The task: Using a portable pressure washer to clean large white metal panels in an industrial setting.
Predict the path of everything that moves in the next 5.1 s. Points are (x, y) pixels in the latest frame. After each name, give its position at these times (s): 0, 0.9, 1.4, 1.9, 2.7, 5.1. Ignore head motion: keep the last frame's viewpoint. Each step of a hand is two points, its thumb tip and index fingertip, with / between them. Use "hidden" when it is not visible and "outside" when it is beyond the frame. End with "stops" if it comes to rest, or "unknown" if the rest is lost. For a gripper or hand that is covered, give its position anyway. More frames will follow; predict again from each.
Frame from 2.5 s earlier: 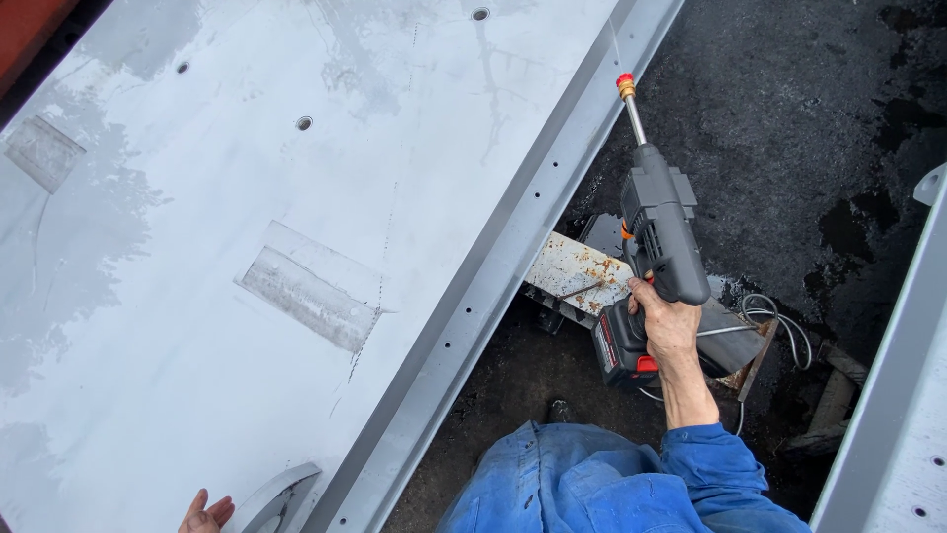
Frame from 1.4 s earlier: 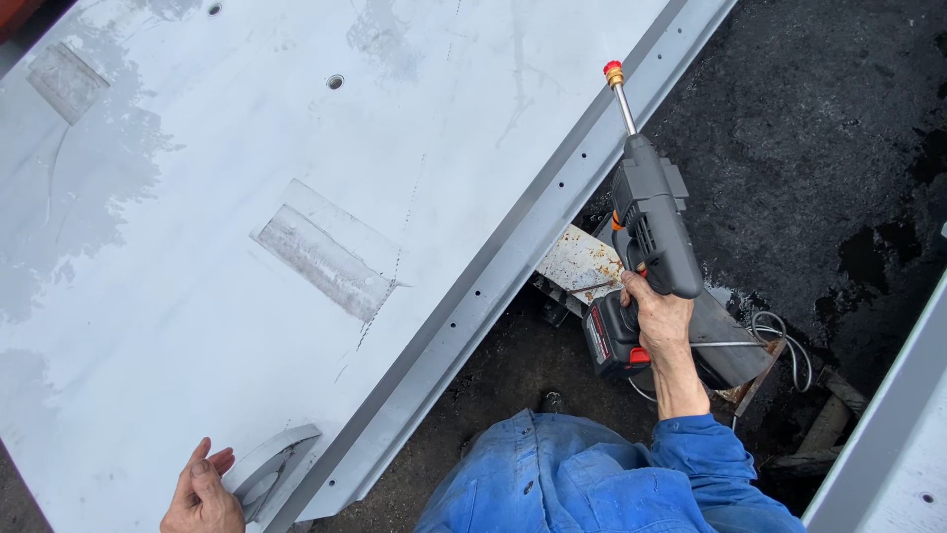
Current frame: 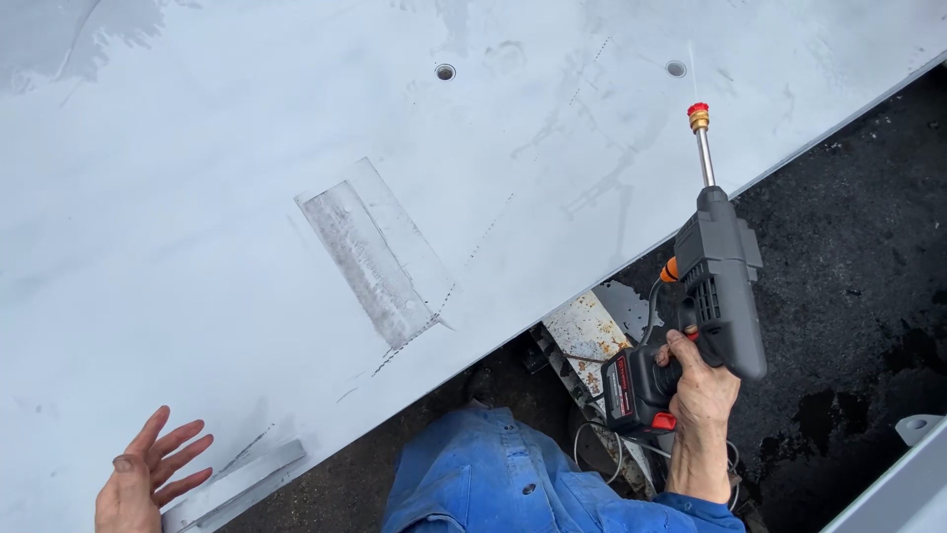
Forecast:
gray cordless pressure washer gun: (719, 278) (705, 252) (697, 232) (725, 213) (736, 197) (672, 267)
left hand: (120, 449)/(160, 416) (194, 461)/(198, 439) (233, 455)/(230, 443) (227, 455)/(227, 442) (219, 443)/(222, 436) (149, 428)/(152, 425)
right hand: (673, 338)/(692, 325) (672, 328)/(694, 289) (673, 308)/(690, 292) (686, 286)/(705, 274) (693, 264)/(712, 257) (646, 337)/(657, 329)

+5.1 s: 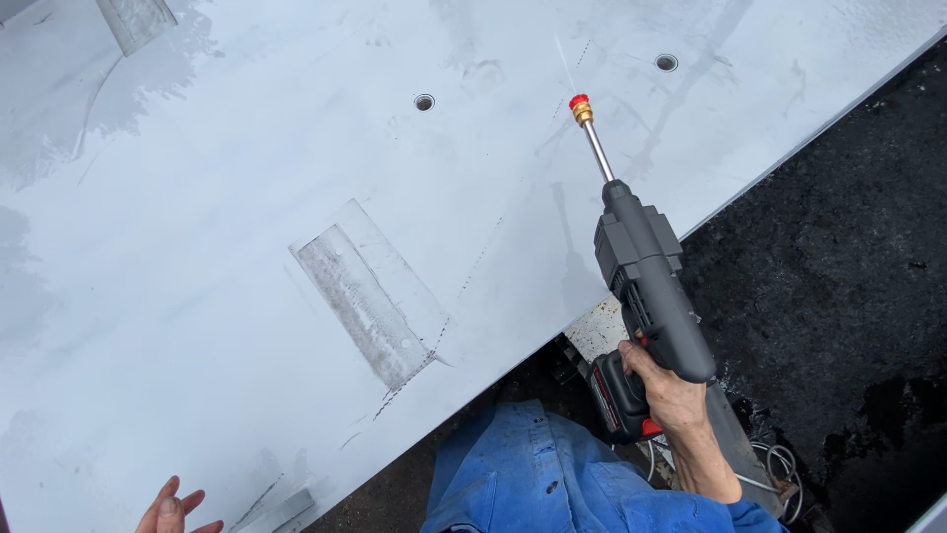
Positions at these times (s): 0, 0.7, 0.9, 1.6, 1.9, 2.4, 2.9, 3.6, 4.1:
gray cordless pressure washer gun: (644, 274) (729, 311) (682, 336) (749, 399) (685, 458) (624, 418) (657, 400) (672, 347) (724, 249)
left hand: (164, 497)/(172, 489) (176, 465)/(174, 469) (182, 456)/(182, 459) (398, 308)/(372, 284) (520, 313)/(494, 271) (514, 284)/(504, 233) (517, 313)/(504, 251) (533, 333)/(531, 269) (447, 316)/(438, 266)
right hand: (625, 350)/(636, 341) (684, 380)/(693, 368) (657, 408)/(667, 395) (699, 463)/(719, 451) (647, 515)/(659, 504) (583, 471)/(595, 477) (600, 447)/(606, 446) (614, 403)/(609, 412) (664, 317)/(679, 309)

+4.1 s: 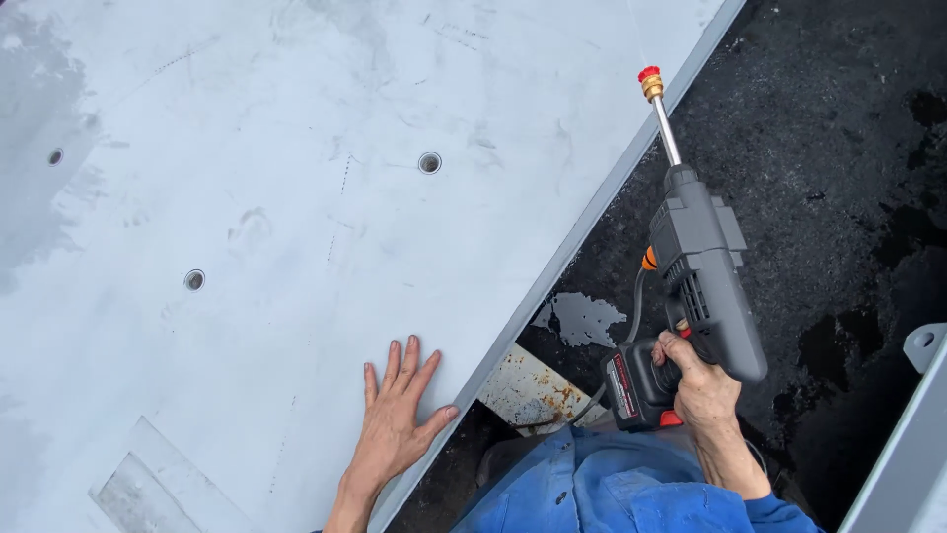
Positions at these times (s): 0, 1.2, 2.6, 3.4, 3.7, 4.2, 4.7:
gray cordless pressure washer gun: (701, 264) (737, 325) (788, 346) (709, 353) (717, 342) (717, 340) (719, 334)
left hand: (454, 405)/(429, 353) (270, 302)/(236, 299) (542, 226)/(484, 187) (434, 248)/(403, 228) (409, 249)/(392, 218) stops
right hand: (665, 343)/(677, 333) (690, 393)/(706, 380) (764, 437)/(749, 435) (745, 422)/(739, 401) (760, 416)/(750, 393) stops

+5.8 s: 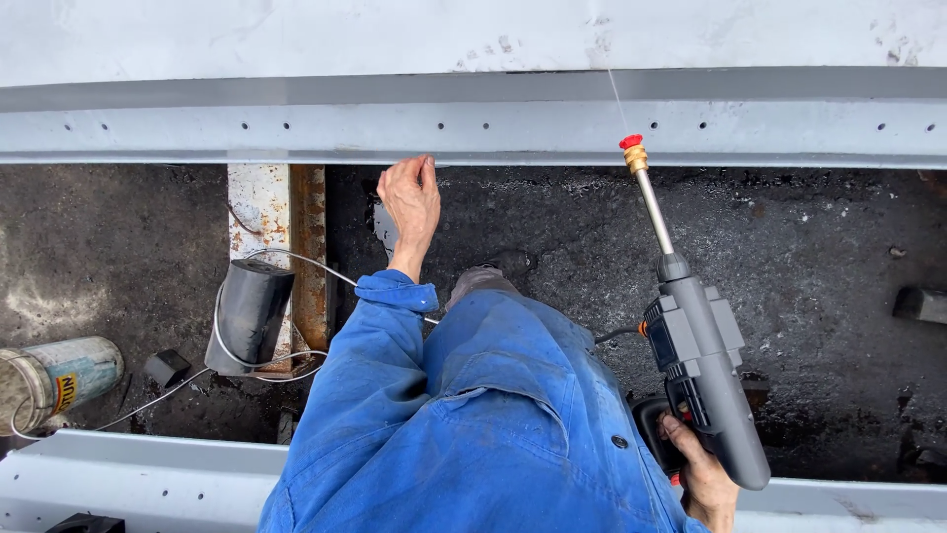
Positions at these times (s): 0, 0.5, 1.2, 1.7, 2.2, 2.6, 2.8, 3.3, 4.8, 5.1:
gray cordless pressure washer gun: (700, 358) (683, 343) (679, 343) (690, 343) (730, 389) (714, 396) (704, 398) (700, 408) (708, 484) (711, 498)
left hand: (431, 162)/(430, 161) (412, 214)/(414, 218) (407, 223)/(410, 226) (406, 226)/(406, 223) (395, 222)/(397, 224) (402, 216)/(403, 218) (407, 214)/(408, 216) (418, 208)/(419, 208) (423, 191)/(424, 194) (428, 187)/(429, 190)
right hand: (669, 427)/(683, 411) (654, 413)/(670, 398) (648, 412)/(664, 396) (648, 412)/(668, 397) (659, 429)/(683, 416) (640, 436)/(651, 433) (633, 435)/(647, 434) (625, 437)/(638, 441) (625, 467)/(635, 476) (629, 476)/(640, 484)

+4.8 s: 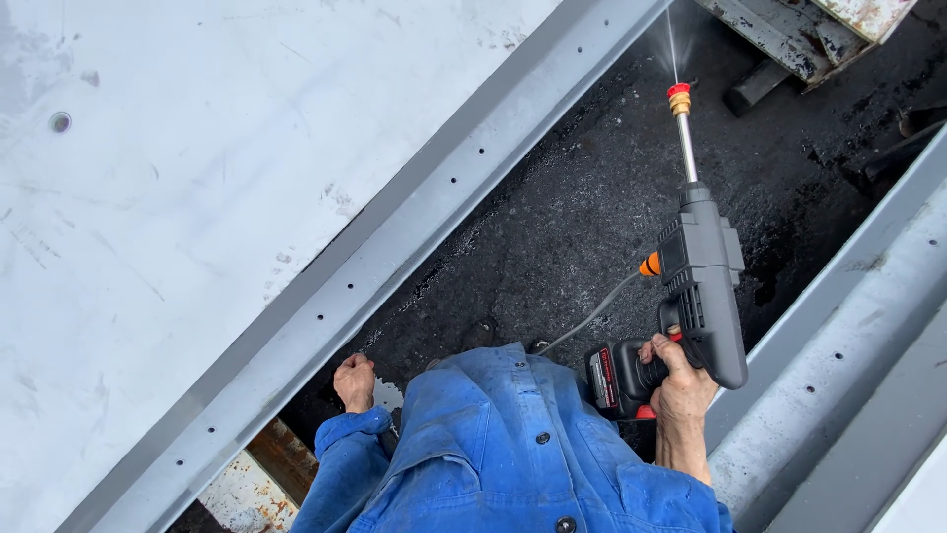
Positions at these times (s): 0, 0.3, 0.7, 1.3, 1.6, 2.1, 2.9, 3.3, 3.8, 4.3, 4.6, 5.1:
gray cordless pressure washer gun: (703, 275) (717, 280) (750, 248) outside (857, 15) (762, 54) (569, 90) (512, 78) (552, 68) (465, 72) (493, 47) (502, 22)
left hand: (362, 358)/(366, 357) (360, 352)/(365, 352) (362, 350)/(366, 350) (402, 348)/(405, 351) (429, 353)/(431, 357) (417, 345)/(421, 348) (357, 320)/(362, 322) (340, 338)/(346, 341) (317, 345)/(323, 347) (313, 346)/(321, 349) (316, 357)/(324, 361) (317, 357)/(326, 361)
right hand: (658, 336)/(670, 332) (667, 337)/(680, 332) (692, 304)/(706, 299) (929, 84)/outside (810, 107)/(831, 84) (728, 137)/(746, 118) (567, 167)/(577, 149) (515, 157)/(524, 141) (524, 144)/(534, 130) (468, 149)/(473, 132) (479, 128)/(489, 109) (490, 105)/(501, 85)

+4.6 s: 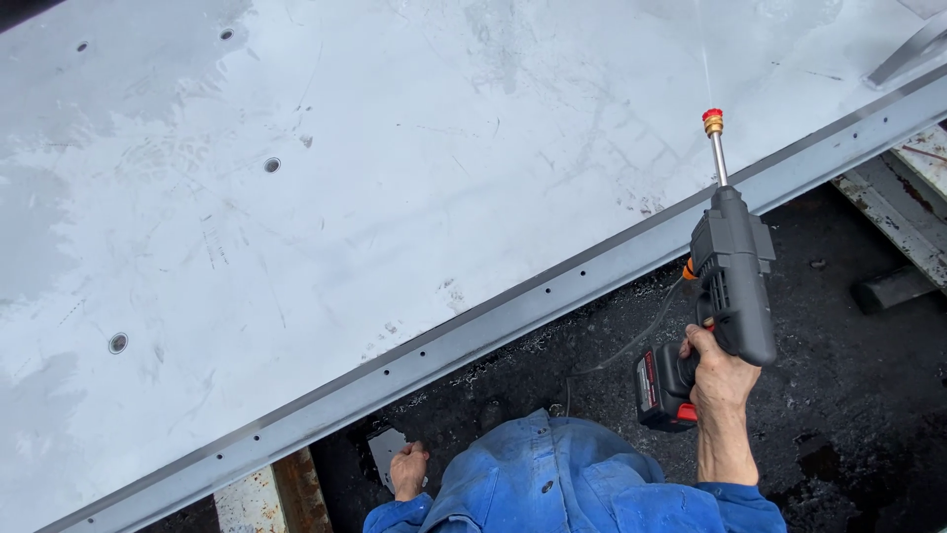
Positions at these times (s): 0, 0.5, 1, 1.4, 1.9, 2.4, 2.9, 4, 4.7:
gray cordless pressure washer gun: (734, 268) (749, 250) (766, 240) (820, 281) (736, 277) (615, 283) (669, 274) (683, 249) (623, 285)
left hand: (417, 443)/(420, 447) (418, 444)/(423, 449) (426, 444)/(432, 450) (419, 440)/(420, 446) (426, 451)/(434, 460) (432, 461)/(439, 466) (436, 463)/(443, 466) (440, 464)/(446, 468) (442, 454)/(449, 459)
right hand: (693, 330)/(710, 318) (710, 313)/(728, 300) (720, 302)/(737, 292) (750, 326)/(770, 324) (699, 340)/(714, 330) (622, 353)/(628, 338) (650, 344)/(660, 327) (661, 318)/(674, 306) (631, 352)/(636, 338)

